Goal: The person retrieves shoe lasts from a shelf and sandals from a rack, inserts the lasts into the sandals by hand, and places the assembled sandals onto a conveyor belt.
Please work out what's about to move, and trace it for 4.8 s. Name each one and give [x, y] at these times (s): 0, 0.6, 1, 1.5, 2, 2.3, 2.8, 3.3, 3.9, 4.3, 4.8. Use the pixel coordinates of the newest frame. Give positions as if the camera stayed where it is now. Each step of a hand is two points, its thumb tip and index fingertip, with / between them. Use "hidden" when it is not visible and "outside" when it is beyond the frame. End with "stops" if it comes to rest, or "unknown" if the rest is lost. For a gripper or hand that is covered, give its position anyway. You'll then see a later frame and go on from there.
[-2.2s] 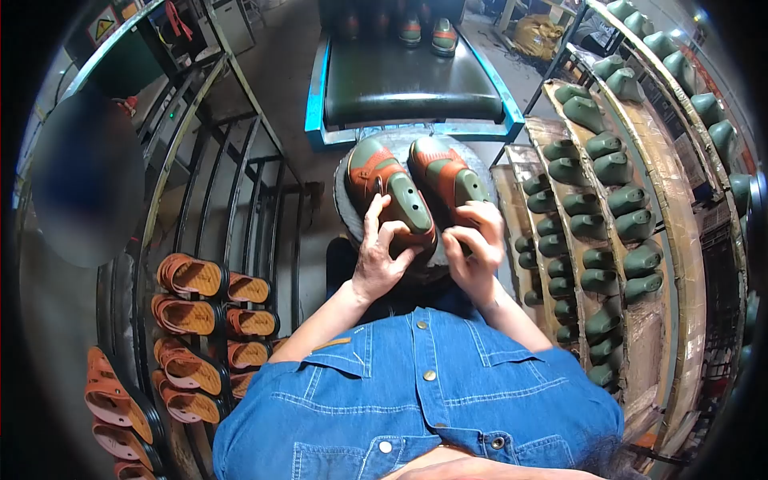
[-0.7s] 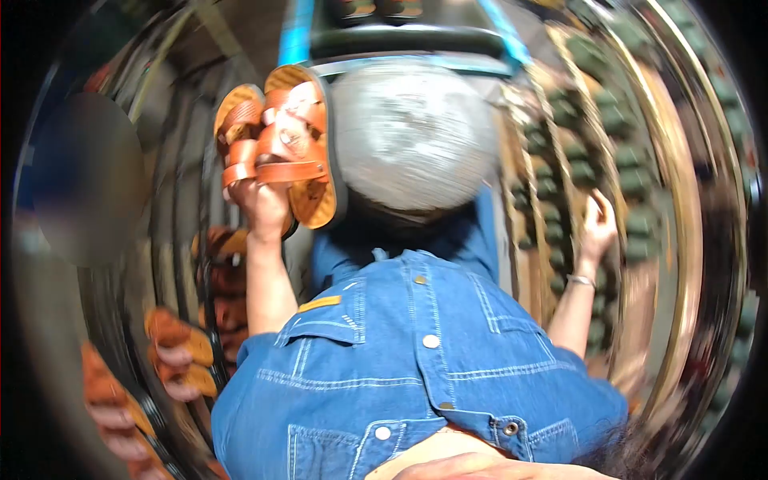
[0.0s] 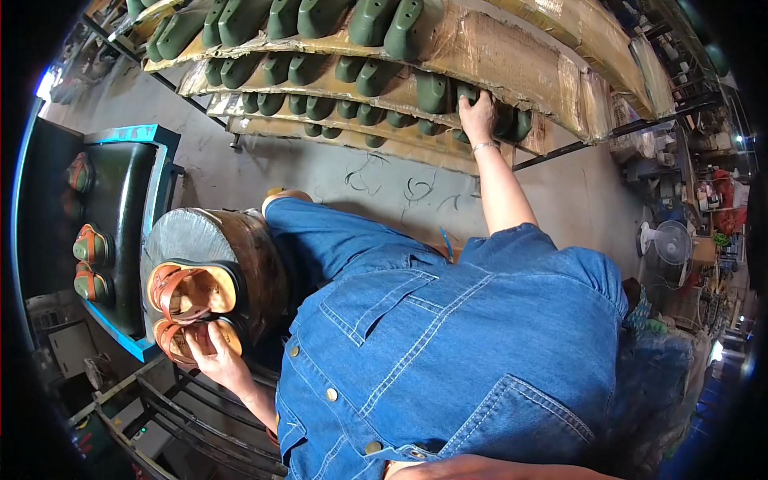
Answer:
brown leather sandal: [192, 340] [176, 378] [176, 378] [176, 378] [176, 378] [176, 378] [176, 378] [176, 378] [187, 332] [185, 378] [173, 387]
brown leather sandal: [194, 290] [194, 290] [185, 281] [179, 283] [169, 298] [169, 296] [186, 277] stops
green shoe last: [469, 96] [451, 115] [241, 259] [188, 278] [174, 291] [174, 293] [180, 286] stops
green shoe last: [432, 91] [432, 91] [432, 91] [432, 91] [432, 91] [432, 91] [432, 91] [426, 94] [205, 375] [190, 391] [178, 381]
left hand: [209, 325]/[192, 321] [137, 350]/[127, 342] [157, 301]/[154, 292] [152, 297]/[148, 279] [209, 302]/[182, 310] [213, 298]/[199, 306] [219, 349]/[208, 346] [191, 391]/[182, 388] [146, 333]/[147, 322] [170, 362]/[159, 357] [227, 360]/[207, 375]
right hand: [461, 97]/[475, 89] [491, 146]/[477, 133] [262, 271]/[232, 226] [209, 316]/[171, 263] [167, 303]/[155, 296] [161, 292]/[170, 291] [365, 107]/[369, 96] [437, 106]/[434, 101] [232, 348]/[193, 309] [209, 372]/[182, 360] [190, 369]/[185, 364]

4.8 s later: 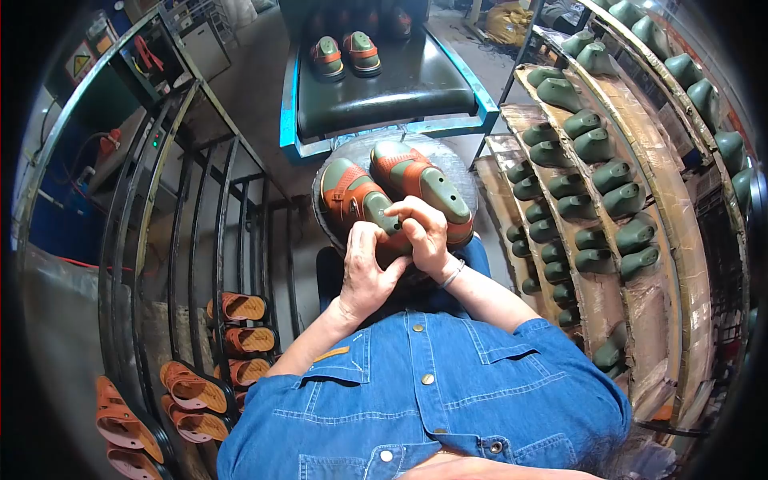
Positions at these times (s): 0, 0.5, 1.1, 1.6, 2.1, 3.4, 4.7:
brown leather sandal: [358, 202] [359, 197] [388, 74] [387, 51] stops
brown leather sandal: [415, 182] [416, 183] [418, 64] [422, 55] stops
green shoe last: [434, 188] [434, 189] [423, 66] [423, 46] stops
green shoe last: [374, 209] [378, 203] [398, 74] [389, 41] stops
brown leather sandal: hidden hidden hidden [241, 334] [250, 321] [366, 199] [366, 199]
brown leather sandal: hidden hidden hidden [235, 303] [249, 296] [423, 195] [419, 175]
green shoe last: hidden hidden hidden hidden hidden [582, 279] [431, 181]
left hand: [403, 257]/[385, 241] [398, 257]/[363, 215] [388, 166]/[381, 137] [262, 316]/[249, 336] [244, 306]/[248, 308] [343, 149]/[343, 138] [466, 225]/[452, 200]
right hand: [400, 223]/[391, 214] [437, 240]/[446, 233] [390, 94]/[412, 77] [445, 128]/[447, 121] [540, 211]/[540, 212] [597, 309]/[590, 297] [462, 190]/[454, 165]

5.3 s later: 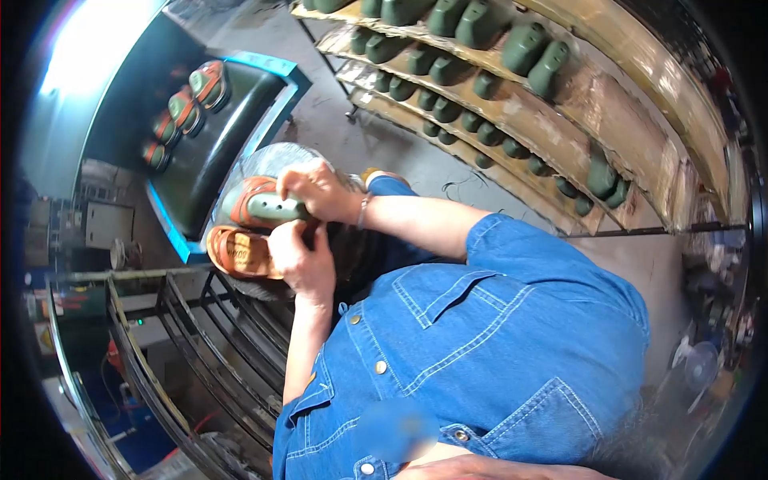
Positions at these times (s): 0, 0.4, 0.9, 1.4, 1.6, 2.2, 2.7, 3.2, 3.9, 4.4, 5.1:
brown leather sandal: [244, 253] [244, 253] [244, 253] [262, 234] [263, 237] [227, 271] [232, 266] [219, 226] [165, 189] stops
brown leather sandal: [262, 204] [272, 203] [272, 203] [272, 203] [272, 203] [272, 203] [272, 203] [221, 192] [185, 151] stops
green shoe last: [271, 206] [270, 204] [270, 204] [270, 204] [270, 204] [270, 204] [270, 204] [225, 198] [173, 147] stops
green shoe last: [485, 84] [478, 82] [492, 99] [320, 248] [263, 266] [239, 265] [251, 253] [241, 203] [157, 185] stops
brown leather sandal: hidden hidden hidden hidden hidden hidden hidden hidden hidden [285, 377] [265, 345]
brown leather sandal: hidden hidden hidden hidden hidden hidden hidden hidden [334, 416] [289, 355] [278, 232]
left hand: [319, 224]/[301, 224] [273, 279]/[266, 273] [232, 299]/[229, 297] [201, 231]/[200, 226] [207, 233]/[213, 224] [276, 291]/[241, 287] [296, 285]/[271, 291] [260, 259]/[237, 256] [344, 419]/[352, 428] [294, 374]/[291, 372] [253, 242]/[250, 237]
right hand: [284, 178]/[285, 197] [458, 76]/[488, 74] [505, 112]/[496, 105] [351, 232]/[327, 187] [271, 280]/[245, 238] [237, 276]/[226, 267] [240, 261]/[253, 262] [250, 249]/[237, 223] [202, 163]/[195, 151] [371, 115]/[371, 110] [549, 201]/[548, 202]

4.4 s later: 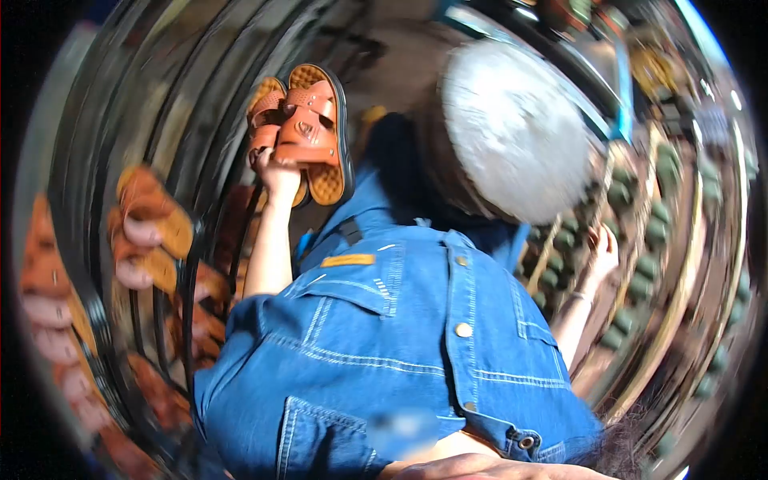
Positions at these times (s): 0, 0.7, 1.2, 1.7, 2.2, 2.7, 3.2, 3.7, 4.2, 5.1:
brown leather sandal: [269, 126] [336, 105] [407, 91] [539, 155] [476, 80] stops
brown leather sandal: [314, 132] [516, 136] [481, 88] [580, 164] [533, 117] [544, 115] [574, 128] [571, 120] [572, 119] [557, 117]
green shoe last: hidden [501, 374] [483, 377] [489, 372] [595, 274] [575, 153] [590, 157] [590, 144] [589, 141] [580, 139]
left hand: [289, 147]/[289, 139] [516, 111]/[513, 101] [470, 66]/[456, 60] [561, 148]/[558, 126] [522, 65]/[520, 55] [522, 55]/[534, 58] [587, 197]/[601, 157] [586, 203]/[596, 186] [586, 201]/[592, 181] [573, 185]/[574, 172]
right hand: [604, 229]/[604, 225] [497, 350]/[495, 349] [497, 373]/[493, 383] [485, 371]/[482, 368] [604, 329]/[610, 292] [571, 189]/[605, 160] [624, 176]/[616, 148] [635, 175]/[621, 164] [636, 174]/[623, 161] [552, 299]/[552, 299]

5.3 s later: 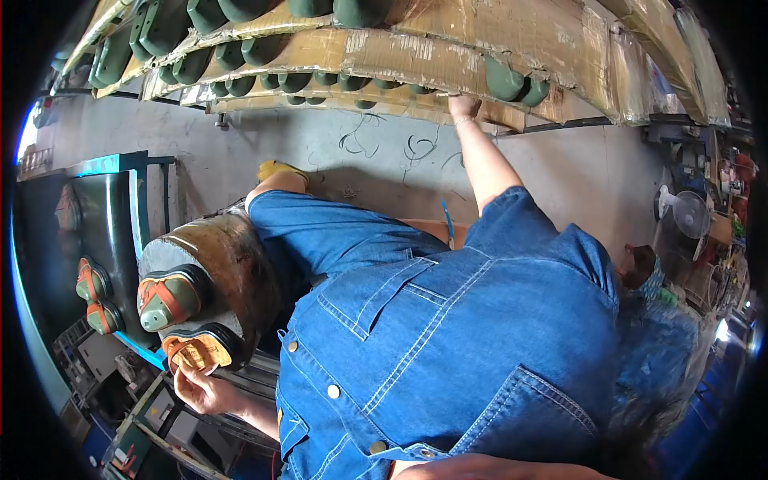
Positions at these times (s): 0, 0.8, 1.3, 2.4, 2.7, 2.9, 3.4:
brown leather sandal: [197, 350] [197, 350] [197, 350] [184, 362] stops
green shoe last: [437, 114] [302, 249] [195, 403] [191, 417] [186, 418] [184, 415] [186, 408]
left hand: [182, 367]/[180, 366] [205, 297]/[183, 283] [168, 403]/[159, 378] [205, 380]/[187, 382] [216, 369]/[198, 377] [215, 364]/[203, 374] [216, 354]/[206, 372]
right hand: [446, 86]/[462, 79] [392, 234]/[368, 217] [226, 281]/[231, 318] [185, 376]/[171, 370] [185, 382]/[176, 375] [174, 378]/[175, 367] [165, 368]/[183, 364]

